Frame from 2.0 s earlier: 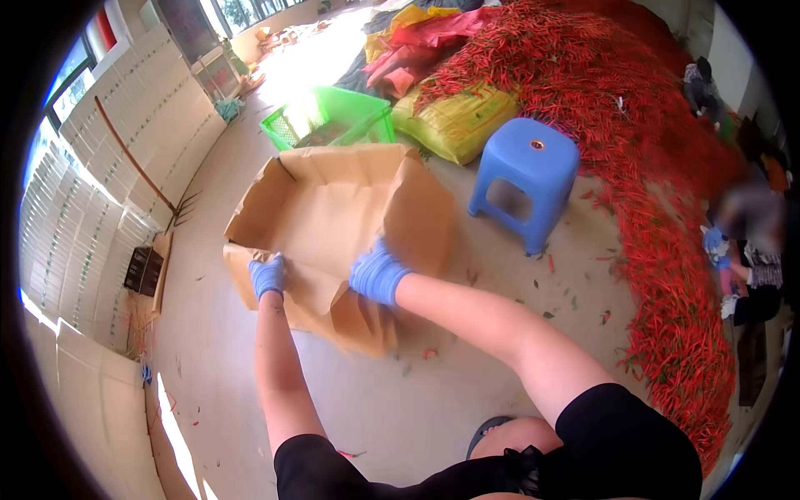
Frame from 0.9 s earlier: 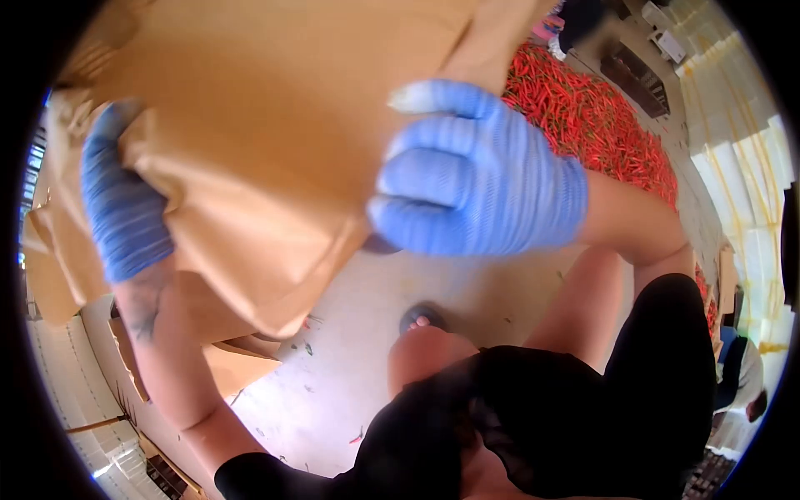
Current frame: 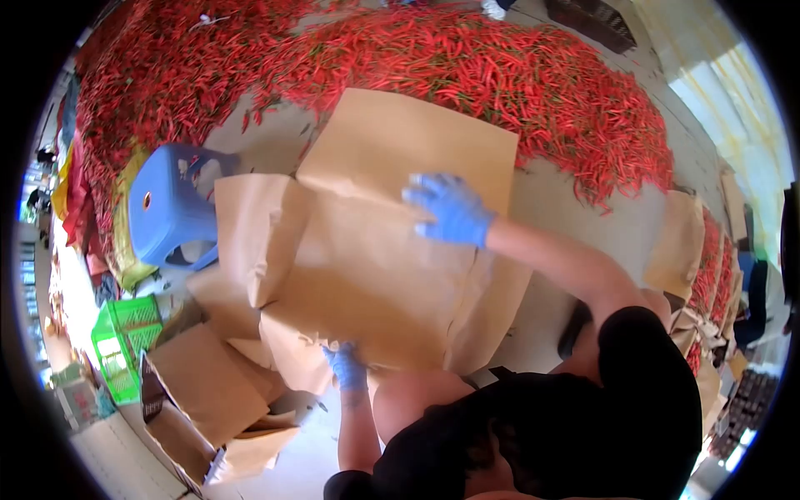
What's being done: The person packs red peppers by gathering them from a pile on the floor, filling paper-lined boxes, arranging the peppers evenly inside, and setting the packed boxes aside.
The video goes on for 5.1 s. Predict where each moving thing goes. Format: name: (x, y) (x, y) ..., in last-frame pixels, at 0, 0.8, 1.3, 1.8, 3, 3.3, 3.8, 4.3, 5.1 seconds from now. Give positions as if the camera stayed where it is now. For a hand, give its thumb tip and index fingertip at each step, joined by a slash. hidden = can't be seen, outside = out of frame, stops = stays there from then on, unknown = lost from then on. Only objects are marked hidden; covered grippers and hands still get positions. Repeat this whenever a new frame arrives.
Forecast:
crate lined with brown paper: (369, 269) (369, 264) (405, 186) stops
left hand: (348, 342)/(327, 336) (360, 319)/(344, 316) (445, 136)/(437, 124) (535, 171)/(532, 163) (604, 94)/(601, 91) (644, 134)/(646, 133) (641, 130)/(642, 125) (635, 124)/(634, 119) (627, 112)/(629, 110)
right hand: (419, 226)/(409, 192) (562, 153)/(557, 157) (574, 130)/(577, 150) (624, 118)/(621, 116) (649, 110)/(652, 110) (638, 122)/(639, 122) (672, 137)/(670, 139) (659, 82)/(657, 87) (655, 145)/(654, 140)

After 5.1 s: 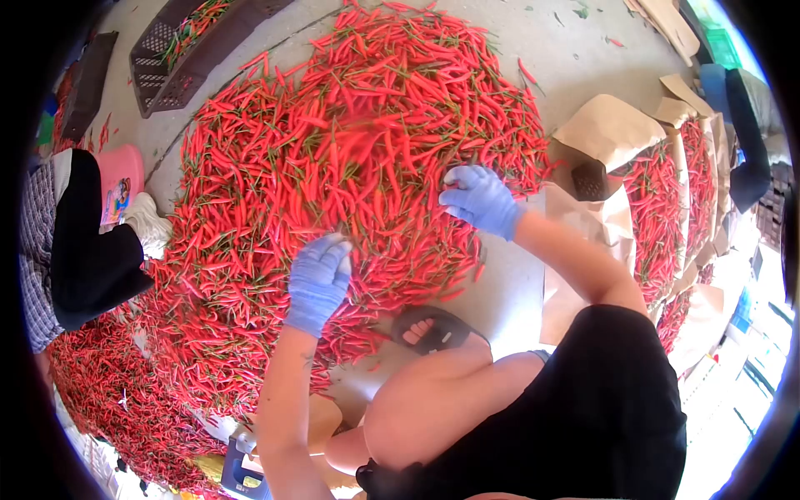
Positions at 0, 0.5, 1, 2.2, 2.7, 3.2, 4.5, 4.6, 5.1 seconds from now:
bunch of red chili peppers: hidden hidden (370, 200) (330, 237) (228, 453) (313, 480) (311, 458) stops

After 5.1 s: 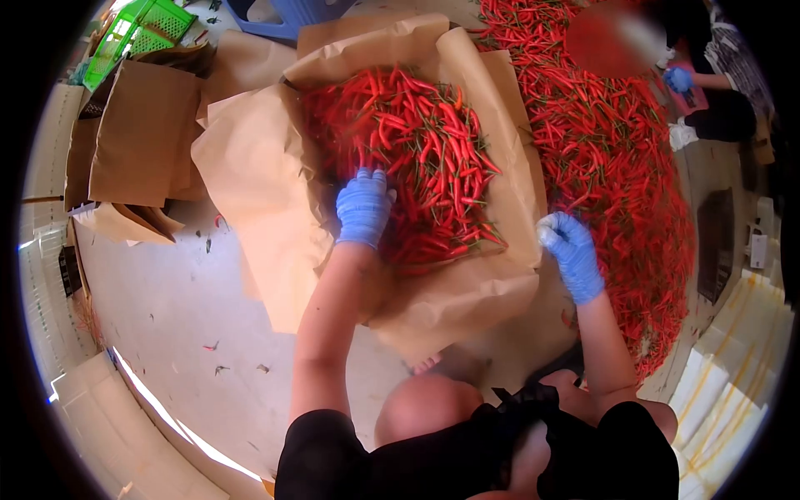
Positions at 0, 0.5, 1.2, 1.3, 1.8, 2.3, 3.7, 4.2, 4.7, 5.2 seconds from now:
bunch of red chili peppers: (406, 162) (406, 162) (407, 166) (408, 168) (408, 200) (420, 210) (433, 184) stops
bunch of red chili peppers: hidden hidden hidden hidden hidden hidden (628, 326) (629, 321) (629, 305) (627, 297)
left hand: (391, 192)/(379, 177) (376, 174)/(369, 167) (414, 141)/(402, 110) (392, 112)/(376, 81) (408, 294)/(414, 257) (442, 292)/(460, 274) (600, 315)/(601, 308) (643, 294)/(639, 269) (651, 255)/(642, 232) (650, 253)/(635, 228)
right hand: (539, 233)/(539, 231) (563, 254)/(563, 252) (443, 151)/(445, 124) (421, 162)/(426, 128) (449, 223)/(435, 189) (483, 313)/(472, 285) (613, 397)/(607, 396) (650, 345)/(644, 337) (644, 346)/(634, 341) (645, 330)/(640, 319)

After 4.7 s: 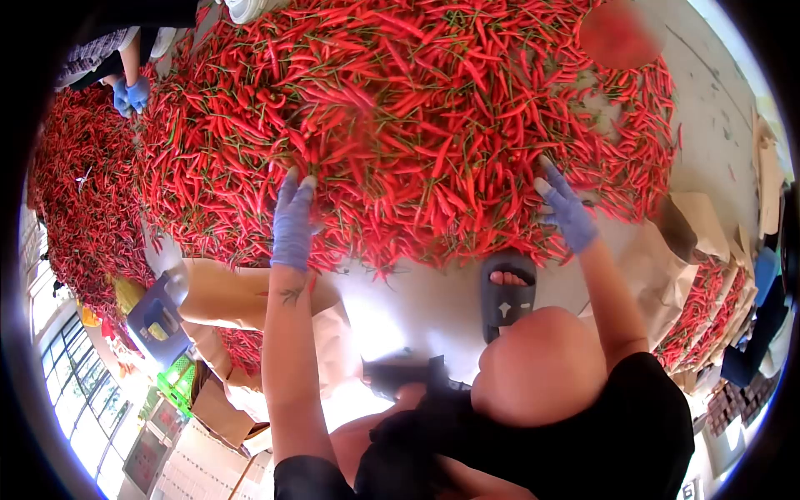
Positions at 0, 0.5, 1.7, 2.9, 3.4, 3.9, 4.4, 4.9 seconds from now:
bunch of red chili peppers: (422, 194) (407, 191) (393, 192) (208, 367) (208, 408) (233, 379) (232, 379) (232, 392)
left hand: (311, 181)/(294, 172) (316, 171)/(304, 160) (307, 211)/(341, 186) (170, 355)/(187, 324) (197, 417)/(195, 399) (236, 378)/(227, 376) (269, 369)/(262, 365) (267, 379)/(262, 378)
right hand: (538, 181)/(544, 162) (497, 173)/(489, 153) (451, 134)/(419, 141) (190, 301)/(202, 285) (190, 376)/(196, 369) (244, 340)/(242, 330) (249, 355)/(242, 335) (255, 367)/(250, 363)

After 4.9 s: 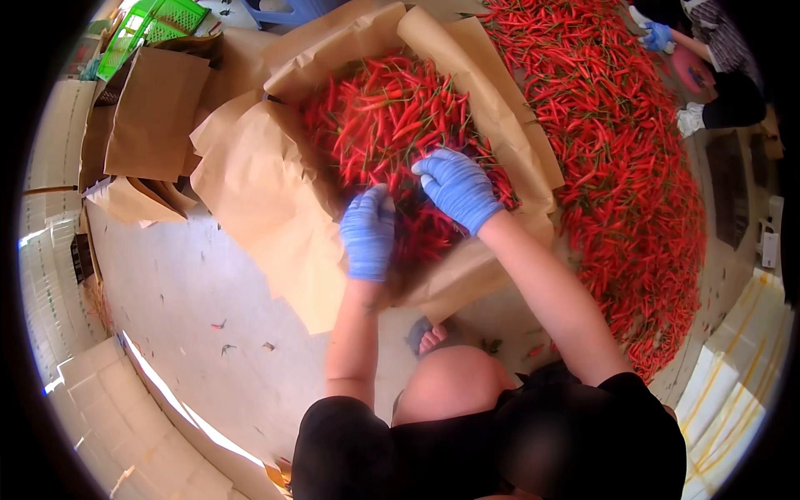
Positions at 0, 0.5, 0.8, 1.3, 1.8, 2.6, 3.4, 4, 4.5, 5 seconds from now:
left hand: (386, 200)/(381, 188) (412, 188)/(406, 175) (369, 179)/(365, 174) (396, 206)/(407, 191) (403, 212)/(407, 199) (378, 211)/(378, 200) (462, 332)/(467, 325) (389, 193)/(379, 189) (435, 291)/(450, 276) (399, 182)/(403, 165)
right hand: (426, 177)/(419, 163) (442, 172)/(434, 163) (463, 158)/(461, 154) (465, 139)/(461, 129) (418, 193)/(411, 185) (423, 169)/(421, 169) (459, 264)/(453, 246) (421, 211)/(430, 206) (531, 294)/(518, 283) (423, 162)/(424, 145)

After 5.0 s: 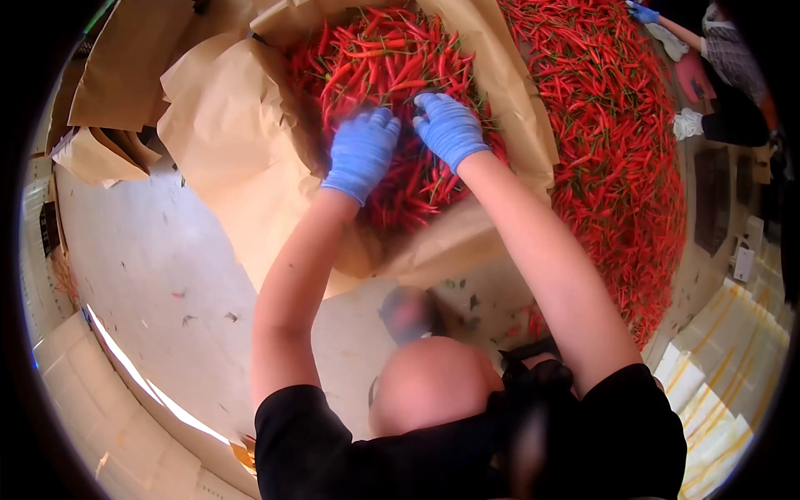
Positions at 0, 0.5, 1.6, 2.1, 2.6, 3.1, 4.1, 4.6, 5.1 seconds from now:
bunch of red chili peppers: (394, 100) (394, 100) (394, 100) (394, 100) (394, 100) (394, 100) (394, 100) (395, 118) (391, 114)
left hand: (389, 138)/(395, 120) (405, 122)/(408, 107) (449, 283)/(466, 274) (436, 108)/(436, 86) (440, 92)/(435, 69) (468, 294)/(489, 285) (399, 189)/(391, 181) (361, 172)/(356, 151) (357, 171)/(361, 154)
right hand: (418, 119)/(421, 102) (444, 120)/(444, 95) (447, 117)/(452, 104) (459, 115)/(464, 110) (477, 114)/(477, 114) (530, 241)/(517, 225) (454, 177)/(452, 180) (436, 166)/(436, 153) (406, 139)/(406, 135)

